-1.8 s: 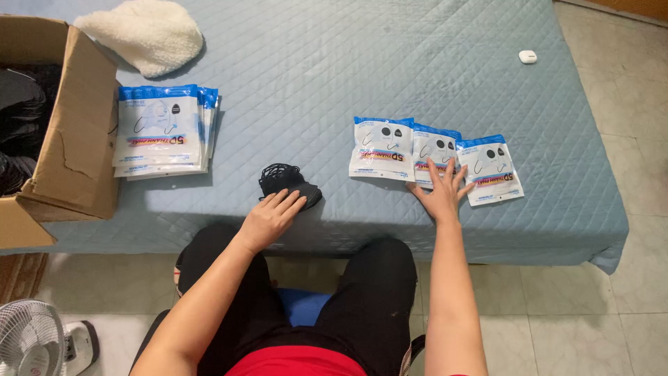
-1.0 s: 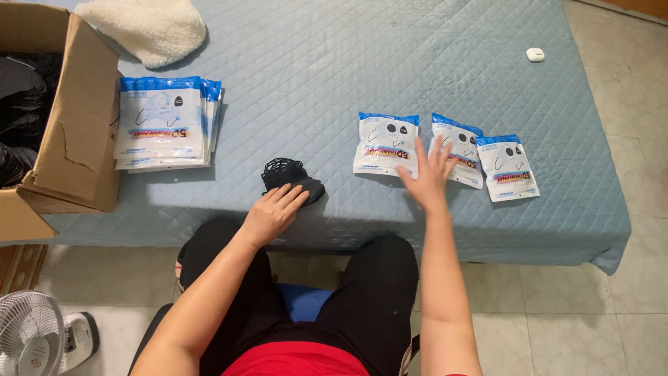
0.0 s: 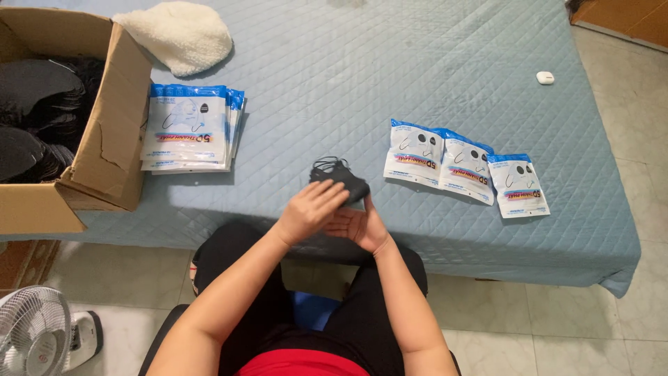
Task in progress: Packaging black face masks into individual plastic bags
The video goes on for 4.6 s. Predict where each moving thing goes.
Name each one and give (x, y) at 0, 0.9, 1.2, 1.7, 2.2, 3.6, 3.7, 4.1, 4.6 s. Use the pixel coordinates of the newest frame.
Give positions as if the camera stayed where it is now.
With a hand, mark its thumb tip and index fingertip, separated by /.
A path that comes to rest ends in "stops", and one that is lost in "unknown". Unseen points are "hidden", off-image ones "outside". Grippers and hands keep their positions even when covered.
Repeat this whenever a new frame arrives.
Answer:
stack of black face masks: (342, 183) (350, 202) (348, 203) (347, 202) (347, 203) (366, 196) (364, 197) (358, 199) (352, 200)
left hand: (335, 206)/(348, 193) (328, 206)/(324, 183) (330, 209)/(322, 189) (329, 209)/(322, 193) (328, 210)/(320, 200) (293, 190)/(294, 179) (293, 189)/(295, 179) (301, 188)/(299, 181) (322, 203)/(320, 196)
right hand: (371, 190)/(331, 212) (372, 195)/(351, 196) (364, 199)/(352, 199) (359, 202)/(352, 200) (359, 203)/(351, 202) (382, 201)/(377, 198) (380, 202)/(376, 198) (369, 205)/(367, 199) (358, 207)/(357, 198)

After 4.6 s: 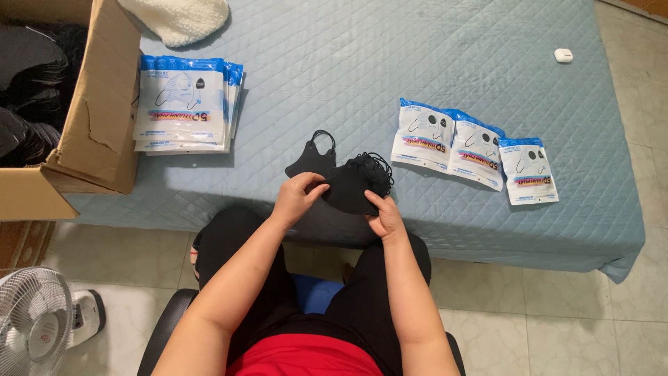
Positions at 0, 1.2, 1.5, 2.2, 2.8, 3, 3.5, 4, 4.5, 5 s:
stack of black face masks: (358, 185) (379, 178) (376, 179) (368, 181) (356, 185) (355, 187) (355, 189) (368, 184) (379, 177) (378, 178)
black face mask: (350, 188) (318, 171) (317, 170) (318, 170) (310, 162) (310, 162) (310, 162) hidden hidden hidden
black face mask: hidden hidden hidden hidden hidden hidden (350, 189) (327, 166) (315, 168) (316, 169)
left hand: (326, 187)/(324, 179) (296, 172)/(298, 165) (294, 170)/(297, 162) (304, 170)/(302, 165) (329, 187)/(323, 169) (332, 188)/(325, 166) (324, 187)/(322, 181) (301, 167)/(297, 161) (296, 172)/(296, 161) (296, 173)/(296, 162)
right hand: (363, 191)/(362, 181) (388, 182)/(383, 176) (388, 182)/(381, 176) (376, 185)/(373, 181) (362, 190)/(360, 181) (359, 190)/(358, 179) (358, 195)/(357, 182) (368, 188)/(369, 180) (383, 182)/(383, 176) (381, 183)/(382, 178)

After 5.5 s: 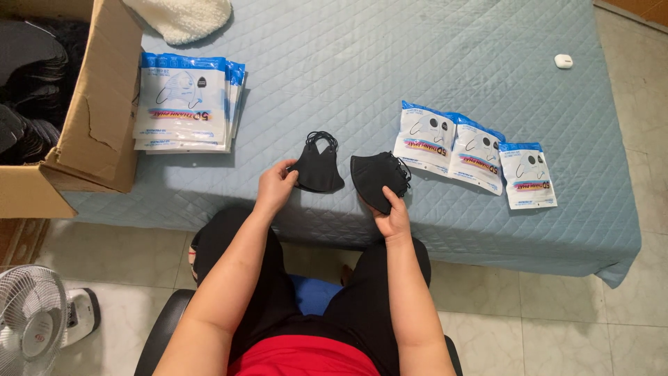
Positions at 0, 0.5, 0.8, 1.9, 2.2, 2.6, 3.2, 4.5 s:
stack of black face masks: (378, 181) (378, 181) (378, 181) (376, 182) (375, 182) (375, 183) (370, 183) (358, 189)
left hand: (297, 175)/(297, 162) (297, 174)/(297, 163) (297, 175)/(296, 163) (297, 173)/(294, 160) (298, 174)/(295, 161) (298, 175)/(295, 161) (292, 167)/(293, 156) (330, 192)/(326, 183)
right hand: (382, 185)/(383, 179) (382, 186)/(384, 179) (386, 186)/(385, 179) (387, 188)/(382, 182) (387, 187)/(381, 183) (386, 188)/(380, 183) (380, 189)/(377, 183) (358, 196)/(357, 185)

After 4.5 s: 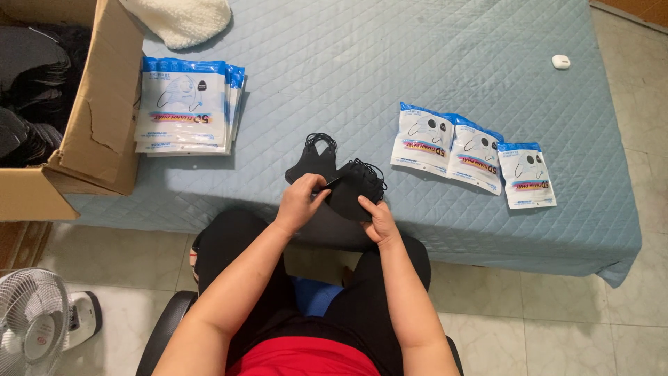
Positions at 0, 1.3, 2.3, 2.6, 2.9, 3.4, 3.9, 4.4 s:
stack of black face masks: (357, 190) (380, 182) (374, 188) (369, 190) (377, 186) (376, 184) (364, 189) (346, 186)
black face mask: (351, 190) (315, 170) (311, 162) (311, 162) hidden hidden hidden hidden
black face mask: hidden (358, 169) (341, 178) (339, 191) (327, 172) (316, 170) (314, 171) (312, 163)
left hand: (329, 192)/(325, 184) (291, 172)/(290, 163) (310, 172)/(313, 164) (314, 187)/(316, 178) (302, 171)/(303, 162) (295, 173)/(294, 161) (293, 171)/(289, 162) (314, 199)/(304, 152)
right hand: (357, 196)/(356, 186) (386, 188)/(386, 182) (364, 199)/(373, 184) (356, 202)/(363, 188) (383, 187)/(378, 185) (393, 186)/(382, 183) (381, 188)/(368, 186) (359, 184)/(347, 183)

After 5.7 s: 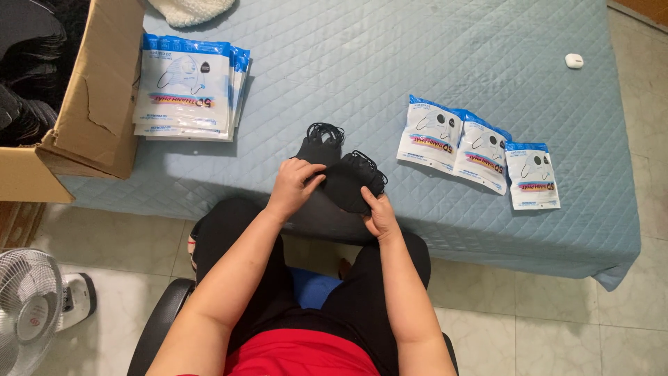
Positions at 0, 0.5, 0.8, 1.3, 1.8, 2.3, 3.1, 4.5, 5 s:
stack of black face masks: (354, 184) (360, 185) (376, 178) (371, 179) (363, 184) (356, 187) (377, 179) (356, 186) (354, 187)
black face mask: (348, 183) (342, 180) (324, 146) (317, 164) (322, 160) (314, 155) hidden hidden hidden
left hand: (324, 176)/(325, 170) (314, 169)/(316, 166) (294, 150)/(297, 144) (291, 160)/(295, 153) (304, 159)/(309, 152) (327, 182)/(329, 169) (292, 151)/(293, 145) (330, 184)/(326, 165) (325, 184)/(327, 178)
right hand: (360, 185)/(358, 174) (363, 184)/(360, 177) (383, 179)/(378, 174) (385, 181)/(375, 180) (371, 187)/(365, 180) (361, 189)/(359, 179) (389, 181)/(381, 180) (364, 188)/(361, 182) (365, 187)/(359, 183)

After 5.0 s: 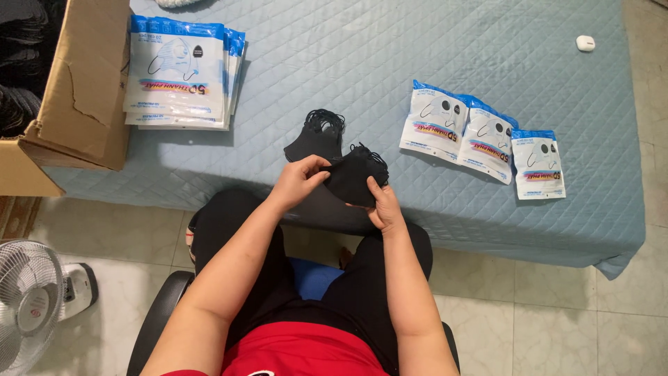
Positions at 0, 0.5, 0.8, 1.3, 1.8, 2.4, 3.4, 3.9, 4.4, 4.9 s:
stack of black face masks: (357, 176) (372, 171) (376, 168) (368, 172) (360, 175) (357, 176) (362, 177) (374, 167) (381, 160) (374, 162)
black face mask: (352, 176) (323, 136) (317, 146) (316, 149) (315, 142) (315, 142) (315, 142) hidden hidden hidden
black face mask: hidden hidden hidden hidden hidden hidden (347, 171) (318, 131) (317, 144) (316, 147)
left hand: (327, 174)/(329, 166) (295, 141)/(295, 128) (295, 151)/(294, 139) (289, 149)/(290, 138) (315, 155)/(314, 141) (333, 176)/(330, 151) (319, 166)/(323, 158) (292, 139)/(290, 130) (290, 148)/(291, 136) (289, 146)/(289, 134)
right hand: (368, 176)/(362, 171) (383, 171)/(375, 173) (388, 169)/(380, 171) (384, 171)/(373, 172) (371, 176)/(364, 172) (366, 178)/(361, 174) (367, 178)/(362, 173) (374, 181)/(376, 175) (392, 173)/(395, 171) (383, 177)/(385, 172)

